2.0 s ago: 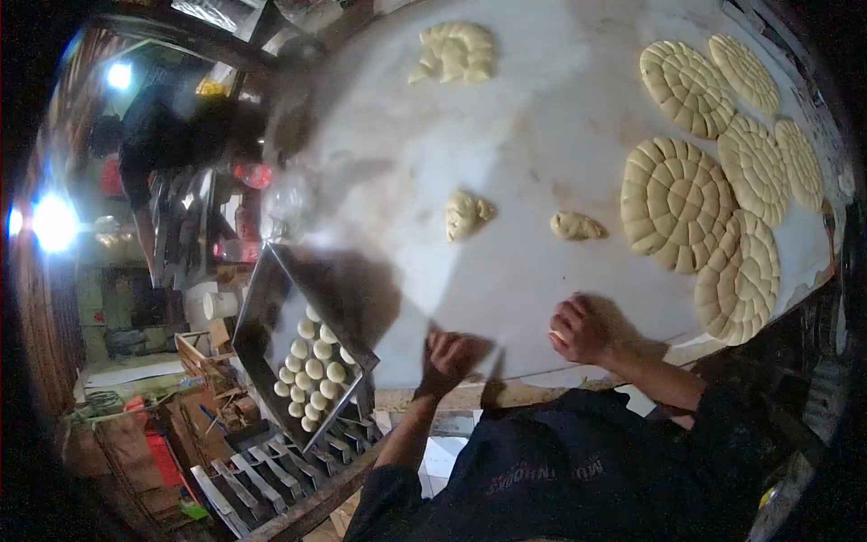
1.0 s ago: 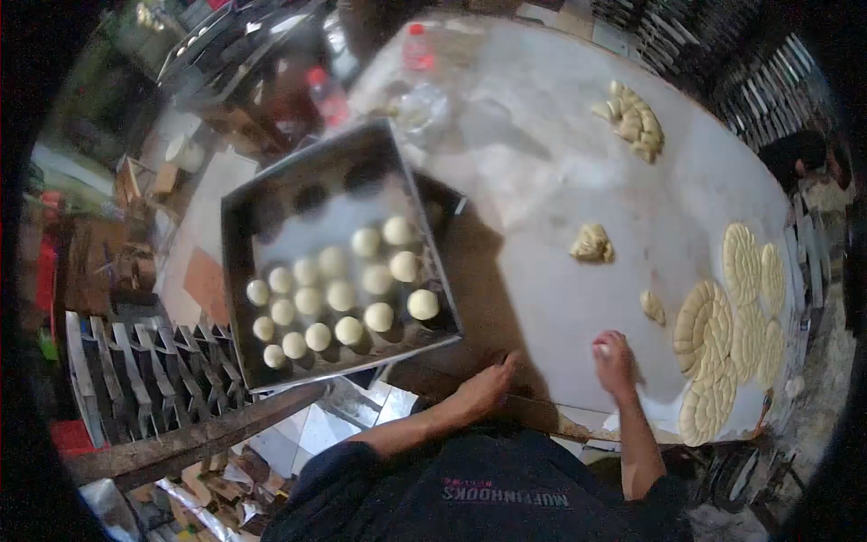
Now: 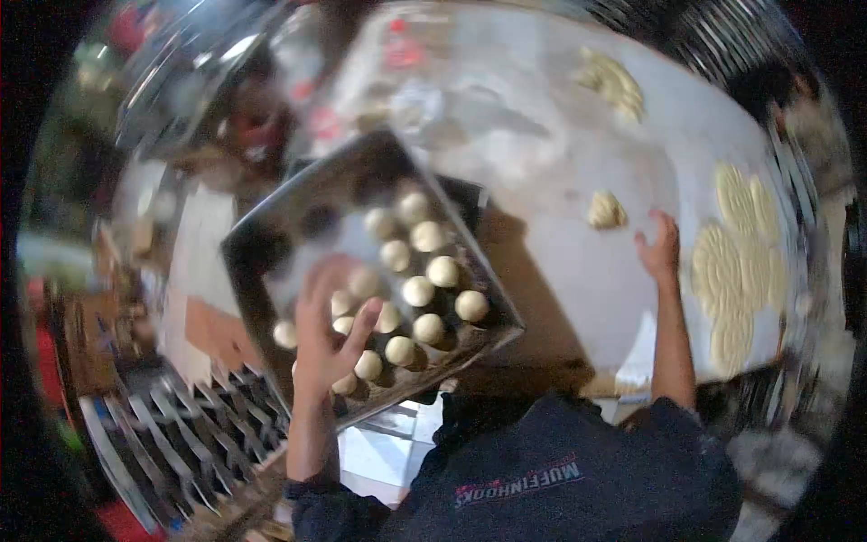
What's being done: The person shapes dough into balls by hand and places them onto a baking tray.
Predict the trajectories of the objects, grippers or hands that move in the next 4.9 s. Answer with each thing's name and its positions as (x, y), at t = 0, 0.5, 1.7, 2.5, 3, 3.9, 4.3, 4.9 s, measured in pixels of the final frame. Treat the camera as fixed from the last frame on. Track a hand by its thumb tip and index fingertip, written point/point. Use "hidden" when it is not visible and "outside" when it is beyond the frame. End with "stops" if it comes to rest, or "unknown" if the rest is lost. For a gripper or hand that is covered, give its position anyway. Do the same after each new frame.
dough ball: hidden hidden (565, 130) (524, 414) (530, 308) (510, 313) (537, 311) (565, 364)
dough ball: hidden hidden hidden (652, 345) (657, 335) (655, 302) (638, 321) (590, 364)
left hand: (375, 298)/(357, 262) (643, 135)/(634, 119) (581, 161)/(562, 129) (559, 410)/(544, 396) (558, 305)/(546, 293) (524, 298)/(526, 291) (548, 304)/(551, 288) (567, 372)/(575, 338)
right hand: (637, 229)/(646, 212) (643, 323)/(645, 318) (646, 255)/(650, 253) (660, 340)/(662, 323) (651, 325)/(657, 318) (646, 297)/(649, 290) (629, 315)/(629, 311) (574, 350)/(573, 352)

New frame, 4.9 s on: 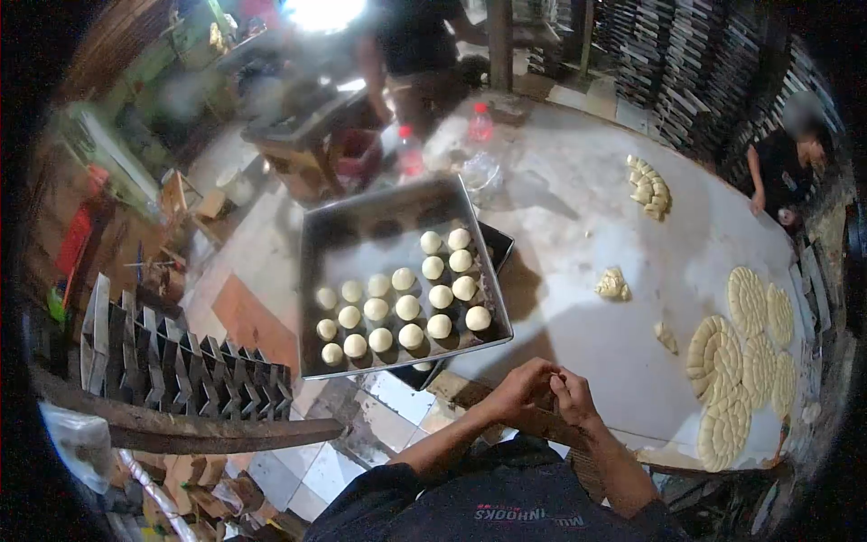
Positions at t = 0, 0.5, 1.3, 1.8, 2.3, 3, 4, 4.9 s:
dough ball: (542, 383) (603, 360) (547, 352) (548, 364) (372, 257) hidden hidden (376, 259)
dough ball: (564, 389) (618, 298) (601, 383) (611, 369) (441, 262) hidden hidden (398, 254)
dough ball: hidden hidden hidden hidden hidden hidden (596, 198) (571, 387)
left hand: (542, 392)/(554, 361) (610, 361)/(604, 359) (558, 344)/(561, 335) (552, 363)/(558, 347) (379, 263)/(379, 244) (628, 215)/(630, 201) (587, 200)/(582, 191) (584, 385)/(588, 369)
right hand: (551, 370)/(552, 377) (620, 290)/(623, 288) (617, 372)/(619, 368) (610, 354)/(612, 351) (426, 250)/(425, 234) (616, 359)/(619, 356) (648, 357)/(653, 357) (667, 385)/(674, 378)

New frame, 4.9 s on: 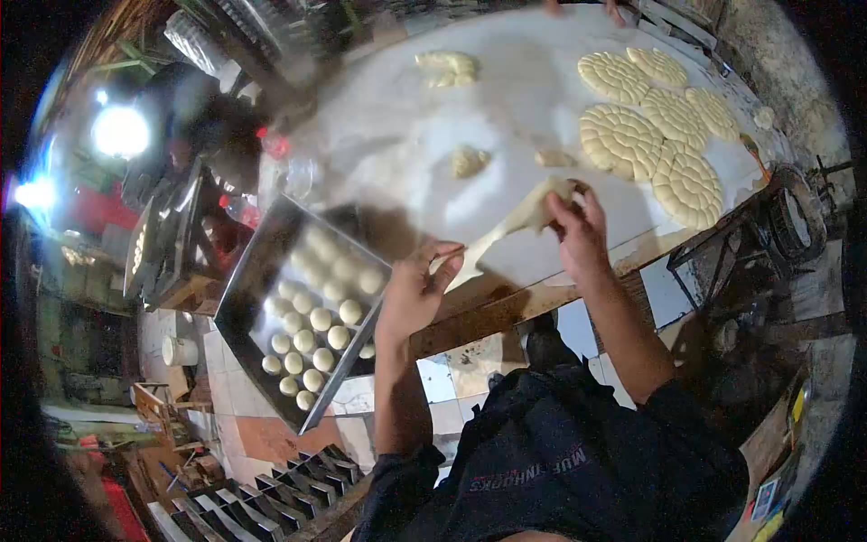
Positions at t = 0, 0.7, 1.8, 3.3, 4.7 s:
dough ball: (454, 268) (486, 263) (465, 259) (472, 261) (251, 347)
dough ball: (546, 203) (529, 261) (534, 223) (566, 248) (351, 234)
left hand: (461, 257)/(458, 242) (494, 249)/(490, 237) (477, 245)/(475, 238) (493, 247)/(479, 220) (258, 343)/(250, 329)
right hand: (552, 192)/(560, 181) (536, 243)/(534, 232) (520, 212)/(517, 209) (559, 227)/(560, 222) (324, 246)/(318, 235)

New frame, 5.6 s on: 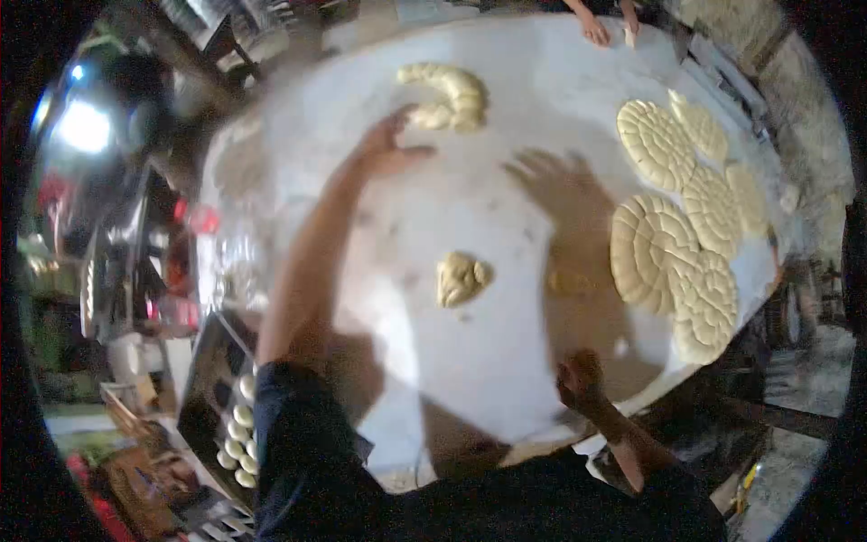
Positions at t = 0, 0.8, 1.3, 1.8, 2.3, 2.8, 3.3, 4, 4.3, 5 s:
dough ball: hidden (437, 136) (455, 390) (416, 526) (404, 399) (407, 407) (391, 391) (349, 488) (321, 497) (360, 520)
dough ball: hidden hidden hidden (566, 456) (585, 378) (566, 354) (542, 329) (409, 466) (352, 496) (470, 297)
left hand: (429, 160)/(420, 113) (442, 137)/(434, 139) (473, 398)/(457, 369) (415, 532)/(405, 516) (438, 394)/(425, 381) (446, 390)/(439, 386) (416, 375)/(409, 365) (373, 496)/(354, 477) (335, 498)/(323, 487) (374, 523)/(369, 515)
right hand: (556, 370)/(558, 365) (586, 329)/(590, 327) (518, 391)/(476, 394) (571, 463)/(577, 435) (571, 373)/(576, 358) (555, 356)/(559, 345) (533, 318)/(536, 311) (394, 461)/(385, 447) (337, 494)/(344, 490) (451, 297)/(456, 287)

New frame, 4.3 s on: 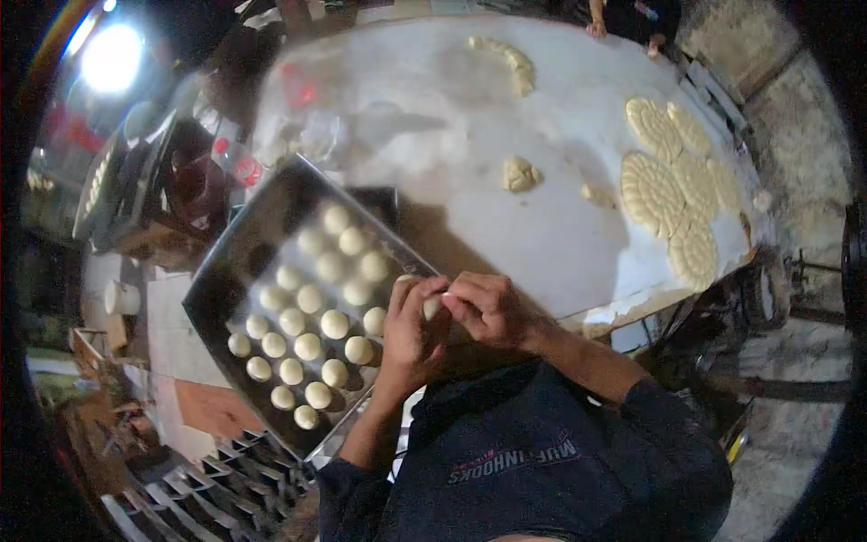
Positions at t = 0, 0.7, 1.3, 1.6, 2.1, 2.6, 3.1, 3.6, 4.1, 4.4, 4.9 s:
dough ball: (431, 306) (458, 346) (535, 324) (532, 310) (522, 289) (575, 243) (601, 240) (522, 268) (517, 261) (472, 259) (482, 297)
dough ball: (467, 301) (525, 192) (528, 188) (524, 178) (541, 211) (592, 245) (615, 238) (588, 269) (566, 283) (588, 248) (601, 266)
left hand: (444, 309)/(444, 282) (480, 345)/(472, 339) (556, 303)/(540, 301) (554, 298)/(540, 291) (549, 272)/(536, 267) (594, 243)/(594, 220) (619, 237)/(616, 231) (542, 264)/(526, 231) (535, 255)/(530, 244) (502, 245)/(494, 238) (468, 307)/(465, 273)
right hand: (451, 301)/(456, 298) (516, 188)/(519, 182) (530, 179)/(533, 169) (525, 173)/(526, 165) (548, 210)/(543, 190) (595, 226)/(589, 228) (626, 216)/(630, 224) (595, 258)/(599, 257) (574, 270)/(577, 265) (583, 232)/(586, 228) (585, 254)/(584, 255)

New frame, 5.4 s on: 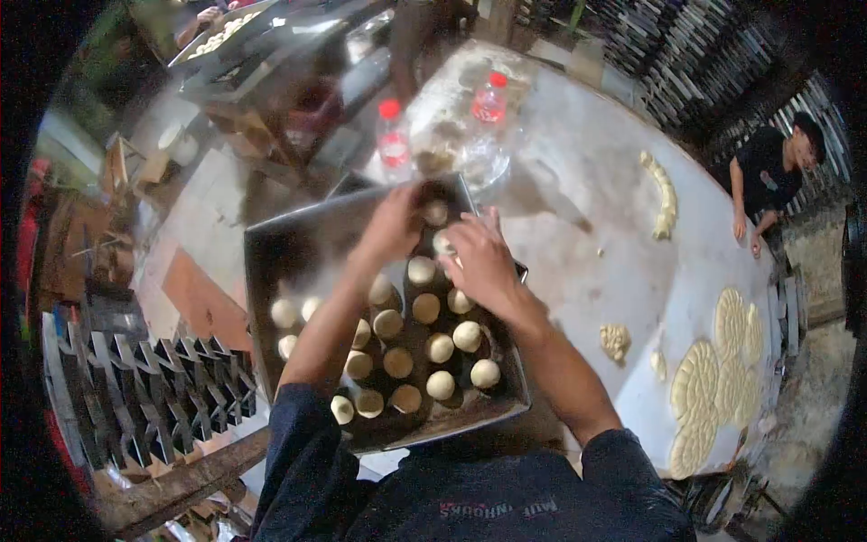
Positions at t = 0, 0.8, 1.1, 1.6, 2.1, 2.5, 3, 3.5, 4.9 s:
dough ball: hidden hidden (651, 211) (665, 370) (604, 417) (550, 380) (548, 369) (536, 348) (577, 396)
dough ball: hidden hidden hidden hidden (653, 450) (635, 426) (642, 399) (646, 382) (628, 352)
left hand: (419, 212)/(421, 178) (666, 224)/(650, 213) (661, 221)/(652, 210) (673, 376)/(667, 359) (614, 419)/(607, 402) (569, 400)/(573, 380) (567, 369)/(566, 363) (559, 343)/(556, 335) (587, 402)/(582, 391)
right hand: (451, 252)/(451, 233) (636, 428)/(639, 430) (639, 420)/(642, 422) (658, 411)/(665, 394) (656, 442)/(652, 435) (637, 414)/(642, 412) (635, 398)/(639, 395) (642, 373)/(647, 370) (627, 344)/(629, 336)

